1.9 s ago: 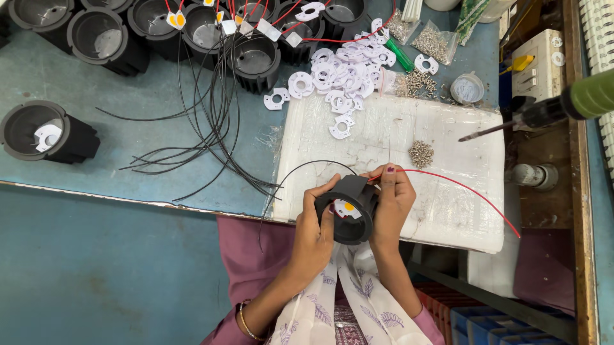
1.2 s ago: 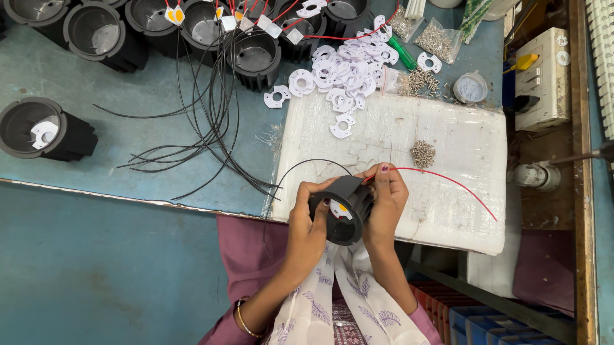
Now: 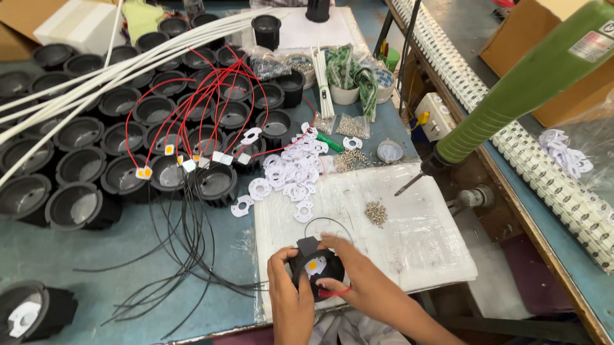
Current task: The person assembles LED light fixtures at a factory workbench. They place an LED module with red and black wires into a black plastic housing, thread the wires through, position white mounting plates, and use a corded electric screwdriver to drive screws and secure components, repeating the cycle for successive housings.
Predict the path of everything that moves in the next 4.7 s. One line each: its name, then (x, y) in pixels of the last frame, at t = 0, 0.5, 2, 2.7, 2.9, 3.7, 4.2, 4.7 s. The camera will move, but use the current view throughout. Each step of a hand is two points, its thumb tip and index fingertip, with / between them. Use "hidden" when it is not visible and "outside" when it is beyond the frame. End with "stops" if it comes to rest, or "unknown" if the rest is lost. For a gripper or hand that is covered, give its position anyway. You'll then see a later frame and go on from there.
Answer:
black housing with wired LED fitted: (317, 268) (315, 122) (322, 50) stops
black plastic housing: (275, 127) (275, 127) (294, 124) (351, 181) (356, 233) (350, 236) stops
LED module with red and black wires: (244, 158) (244, 158) (244, 158) hidden hidden hidden (297, 154) (454, 179)
left hand: (303, 274)/(292, 253) (277, 257)/(277, 249) (318, 248)/(316, 242) (279, 169)/(276, 162) (286, 158)/(282, 155) (284, 166)/(283, 167) (293, 169)/(294, 163) (435, 224)/(464, 210)
right hand: (319, 283)/(321, 243) (323, 112)/(320, 102) (305, 140)/(305, 130) (390, 202)/(385, 196) (387, 261)/(382, 246) (439, 259)/(430, 235) (432, 260)/(424, 240) (596, 267)/(602, 234)

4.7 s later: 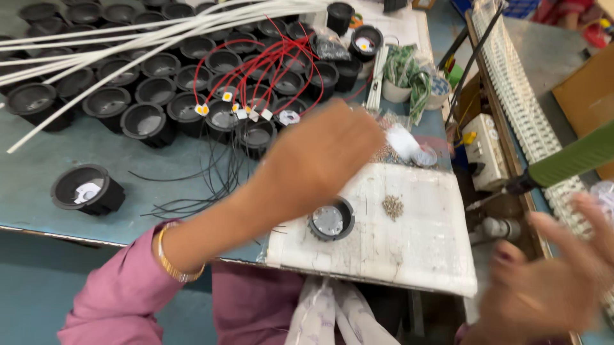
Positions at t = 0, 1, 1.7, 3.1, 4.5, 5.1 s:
LED module with red and black wires: (403, 144) (354, 284) (365, 280) (368, 283) (394, 237) (397, 227)
thin paste applicator: hidden hidden (435, 139) (431, 153) (442, 216) (415, 220)
left hand: (354, 160)/(373, 143) (357, 271)/(358, 274) (358, 269)/(358, 270) (362, 273)/(363, 274) (385, 233)/(394, 237) (386, 222)/(397, 227)
right hand: (493, 240)/(517, 217) (458, 181)/(462, 175) (439, 140)/(439, 136) (439, 151)/(434, 152) (464, 220)/(462, 210) (424, 236)/(428, 225)

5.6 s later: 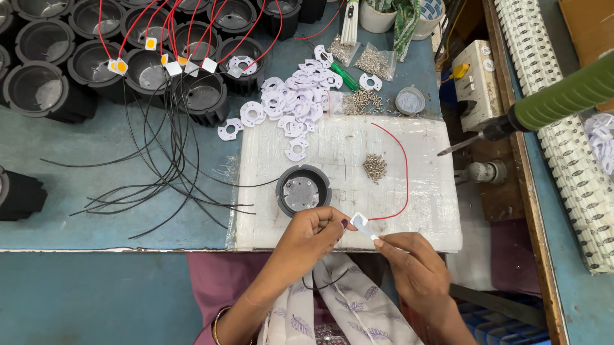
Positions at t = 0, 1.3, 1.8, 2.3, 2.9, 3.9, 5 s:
black plastic housing: (303, 192) (303, 192) (303, 192) (303, 192) (303, 192) (296, 182) (297, 183)
LED module with red and black wires: (359, 221) (318, 244) (350, 240) (300, 192) (297, 185) (291, 184) (295, 181)
white mounting plate: (296, 149) (296, 149) (296, 149) (296, 149) (296, 149) (292, 141) (294, 180)
left hand: (342, 226)/(355, 231) (299, 251)/(309, 256) (307, 244)/(310, 239) (266, 200)/(270, 199) (279, 186)/(264, 188) (294, 219)/(292, 173) (257, 174)/(258, 163)
right hand: (384, 250)/(382, 239) (381, 188)/(367, 170) (433, 250)/(421, 228) (359, 209)/(302, 187) (339, 201)/(295, 179) (296, 136)/(305, 131) (306, 196)/(307, 186)

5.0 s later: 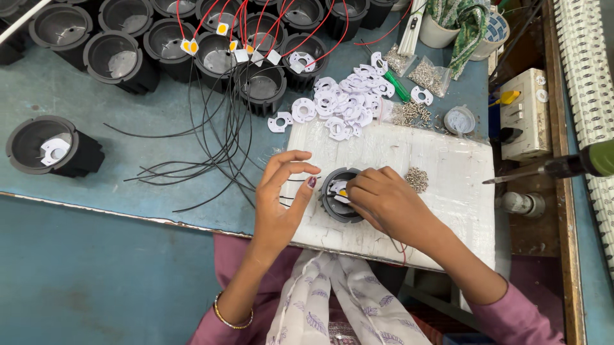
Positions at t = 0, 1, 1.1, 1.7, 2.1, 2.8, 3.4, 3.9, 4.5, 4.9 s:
black plastic housing: (343, 196) (356, 197) (356, 197) (356, 195) (354, 194) (356, 193) (357, 193) (356, 193) (355, 195) (362, 211)
white mounting plate: (339, 191) (351, 202) (351, 202) (351, 200) (351, 197) (353, 197) (353, 197) (352, 197) (352, 197) (356, 213)
left hand: (312, 183)/(316, 172) (345, 194)/(355, 186) (344, 191)/(354, 185) (342, 189)/(349, 182) (338, 195)/(356, 180) (339, 194)/(353, 178) (341, 191)/(352, 178) (340, 189)/(354, 176) (338, 194)/(357, 180) (339, 207)/(353, 195)
right hand: (350, 209)/(354, 200) (413, 202)/(406, 206) (413, 201)/(406, 204) (410, 199)/(403, 203) (409, 198)/(403, 201) (408, 198)/(402, 199) (408, 197)/(402, 198) (408, 198)/(401, 199) (335, 214)/(361, 176) (358, 231)/(362, 182)

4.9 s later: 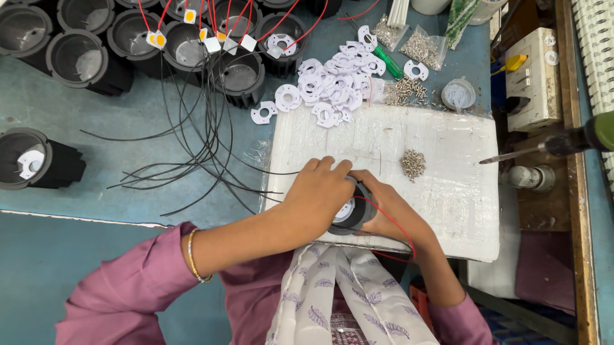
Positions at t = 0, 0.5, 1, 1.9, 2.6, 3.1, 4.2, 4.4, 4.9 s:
black plastic housing: (349, 206) (354, 203) (365, 215) (369, 218) (365, 217) stops
white mounting plate: (343, 209) (352, 203) (364, 214) (365, 218) (365, 219) (365, 219) (362, 224) stops
green electric screwdriver: (595, 134) (595, 134) (595, 134) (595, 134) (595, 134) (595, 134) outside (612, 149) (596, 142)
left hand: (324, 204)/(338, 191) (329, 213)/(344, 190) (349, 217)/(358, 202) (350, 219)/(362, 202) (346, 221)/(358, 205) (347, 220)/(358, 205) (346, 221)/(356, 210) stops
right hand: (346, 227)/(348, 175) (358, 232)/(346, 174) (378, 239)/(356, 183) (376, 243)/(354, 185) (415, 187)/(422, 178) (426, 185)/(426, 177) (491, 167)/(497, 174) (481, 168)/(488, 173) (447, 176)/(461, 170)

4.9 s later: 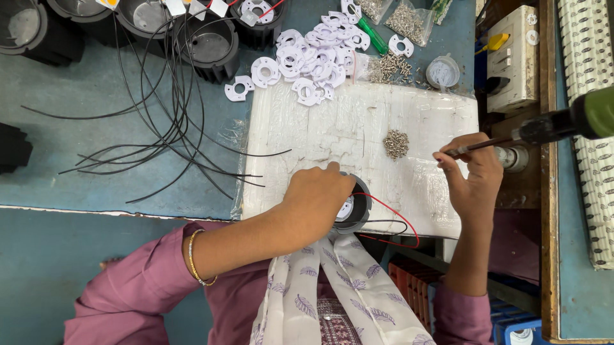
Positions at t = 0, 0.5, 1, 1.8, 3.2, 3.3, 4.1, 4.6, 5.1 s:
green electric screwdriver: (587, 117) (575, 109) (568, 166) (453, 241) (591, 177) (602, 178) outside outside outside
left hand: (326, 208)/(340, 193) (326, 208)/(338, 195) (329, 207)/(339, 195) (331, 209)/(341, 196) (356, 185)/(357, 175) (376, 145)/(372, 143) (387, 141)/(385, 136) (396, 148)/(397, 147) (397, 138)/(395, 137)
right hand: (430, 156)/(444, 150) outside/(598, 63) outside outside/(485, 196) outside outside outside outside outside

